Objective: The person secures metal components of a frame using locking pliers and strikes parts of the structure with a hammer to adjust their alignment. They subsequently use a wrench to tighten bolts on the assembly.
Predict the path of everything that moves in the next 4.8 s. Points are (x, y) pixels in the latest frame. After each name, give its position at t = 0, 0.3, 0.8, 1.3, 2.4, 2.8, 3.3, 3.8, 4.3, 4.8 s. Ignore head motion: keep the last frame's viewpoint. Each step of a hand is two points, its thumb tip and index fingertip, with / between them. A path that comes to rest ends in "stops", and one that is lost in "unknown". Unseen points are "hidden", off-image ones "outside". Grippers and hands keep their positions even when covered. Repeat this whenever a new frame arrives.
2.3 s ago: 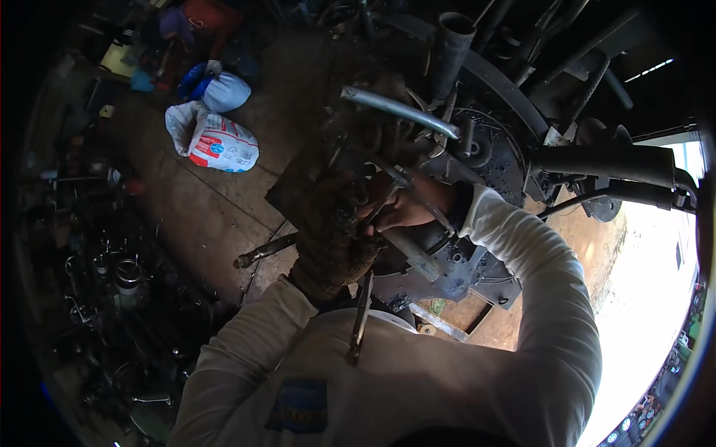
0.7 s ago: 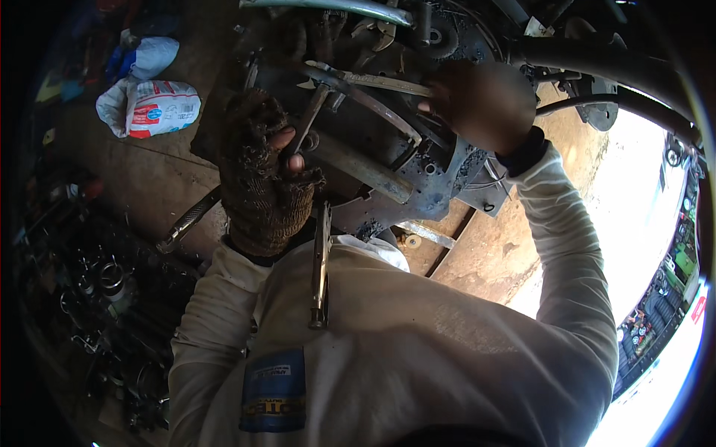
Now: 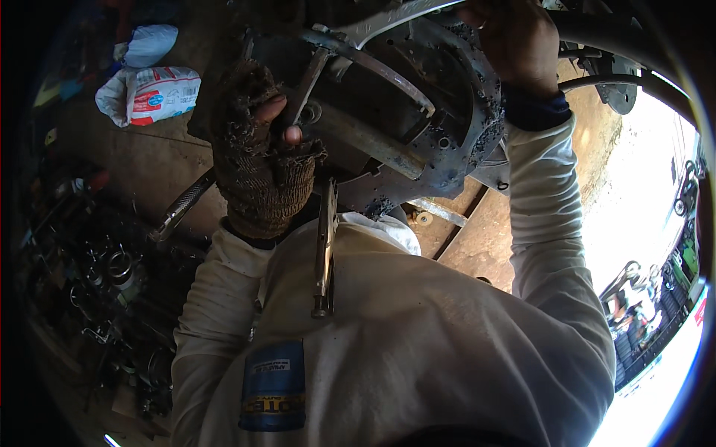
silver open-ended wrench: (403, 15) (391, 47) (403, 61) (398, 68) (392, 56) (364, 39) (377, 25) (415, 34) (399, 29) (374, 36)
left hand: (288, 124)/(281, 96) (293, 124)/(283, 97) (299, 125)/(284, 96) stops
right hand: outside (446, 35)/(461, 1) (476, 47)/(471, 33) (431, 65)/(457, 41) (457, 41)/(465, 16) outside outside (464, 23)/(471, 5) (321, 135)/(272, 115) (410, 36)/(390, 20)

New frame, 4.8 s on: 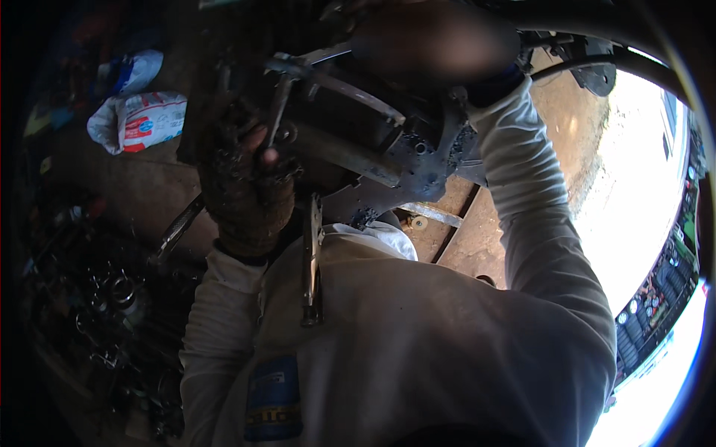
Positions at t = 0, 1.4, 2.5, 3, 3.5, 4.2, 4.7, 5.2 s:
silver open-ended wrench: (339, 53) (355, 50) stops
left hand: (275, 147)/(265, 123) (250, 273)/(241, 251) (117, 266)/(105, 252) (131, 235)/(119, 220) (131, 230)/(124, 210) (139, 228)/(137, 207) (162, 225)/(156, 211) (180, 242)/(175, 231)
right hand: (374, 48)/(355, 33) (430, 158)/(434, 144) (374, 153)/(373, 133) (291, 132)/(281, 110) (288, 141)/(274, 124) (296, 132)/(281, 124) (378, 43)/(364, 24) (368, 13)/outside

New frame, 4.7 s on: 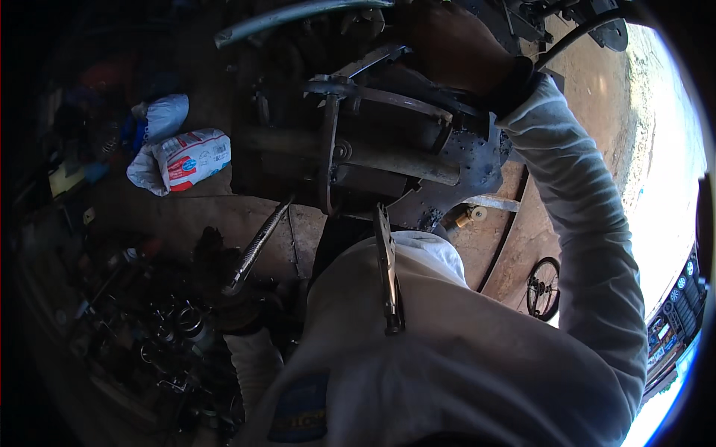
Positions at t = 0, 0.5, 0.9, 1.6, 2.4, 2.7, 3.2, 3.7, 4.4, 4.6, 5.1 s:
left hand: (227, 255)/(219, 243) (247, 268)/(241, 258) (253, 256)/(249, 247) (266, 265)/(264, 257) (272, 264)/(269, 259) (272, 264)/(269, 260) (269, 262)/(272, 262) (275, 267)/(266, 261) (292, 285)/(284, 275) stops
right hand: (405, 46)/(386, 30) (387, 19)/(379, 2) (344, 52)/(315, 46) (330, 96)/(313, 93) (349, 130)/(326, 135) (350, 132)/(320, 128) (335, 31)/(333, 44) (339, 118)/(320, 113) (348, 167)/(322, 158) (349, 161)/(317, 146) (353, 166)/(332, 165)

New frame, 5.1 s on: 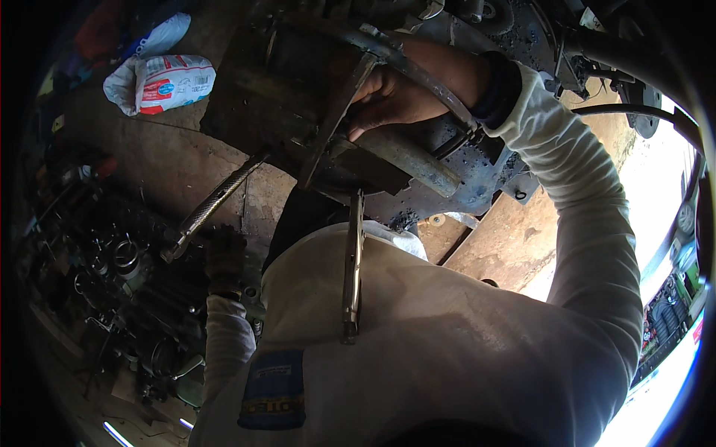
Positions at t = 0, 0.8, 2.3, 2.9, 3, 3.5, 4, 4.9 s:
right hand: (351, 141)/(326, 131) (354, 138)/(317, 115) (357, 148)/(322, 121) (354, 146)/(314, 126) (355, 146)/(312, 126) (362, 144)/(322, 117) (357, 132)/(320, 112) (345, 128)/(313, 108)

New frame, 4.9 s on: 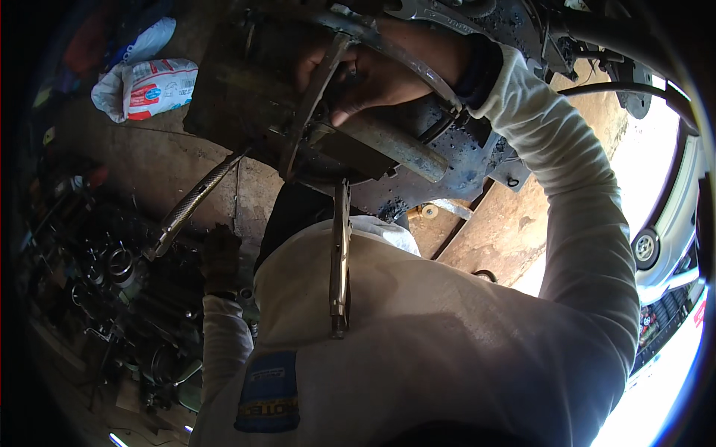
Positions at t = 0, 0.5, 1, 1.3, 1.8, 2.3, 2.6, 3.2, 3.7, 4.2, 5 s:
round steel nut: (322, 111) (318, 109) (319, 110) (320, 108) (317, 110) (319, 111) (319, 109) (321, 110) (320, 109) (320, 111) (308, 69)
right hand: (325, 116)/(293, 98) (327, 121)/(287, 98) (324, 122)/(297, 103) (326, 124)/(300, 98) (325, 125)/(288, 110) (328, 127)/(290, 104) (327, 128)/(290, 111) (329, 131)/(289, 109) (329, 131)/(287, 114) (333, 136)/(283, 114) (328, 101)/(290, 78)

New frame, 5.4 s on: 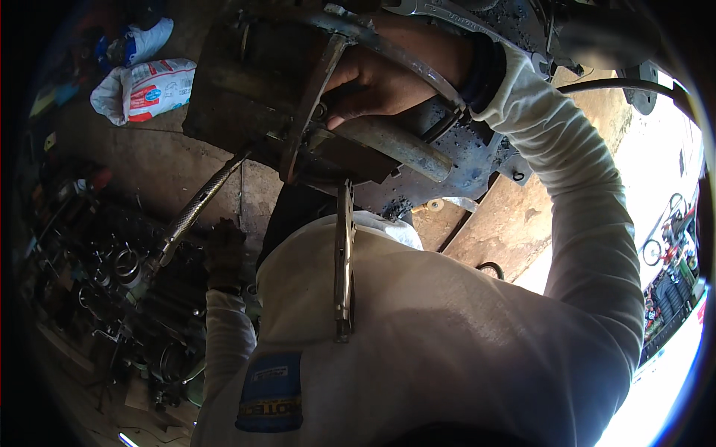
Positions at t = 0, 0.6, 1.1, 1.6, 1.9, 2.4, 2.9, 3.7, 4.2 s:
round steel nut: (320, 110) (317, 112) (318, 112) (314, 37) (320, 30) (331, 19) (343, 8) stops
dark hex nut: hidden hidden hidden (350, 62) (346, 60) (315, 115) (322, 113) (320, 116) (320, 120)
right hand: (333, 126)/(290, 107) (325, 129)/(286, 107) (329, 127)/(291, 108) (354, 29)/(316, 8) (390, 66)/(353, 66) (334, 131)/(291, 115) (340, 134)/(297, 104) (332, 127)/(306, 111) (325, 120)/(302, 104)

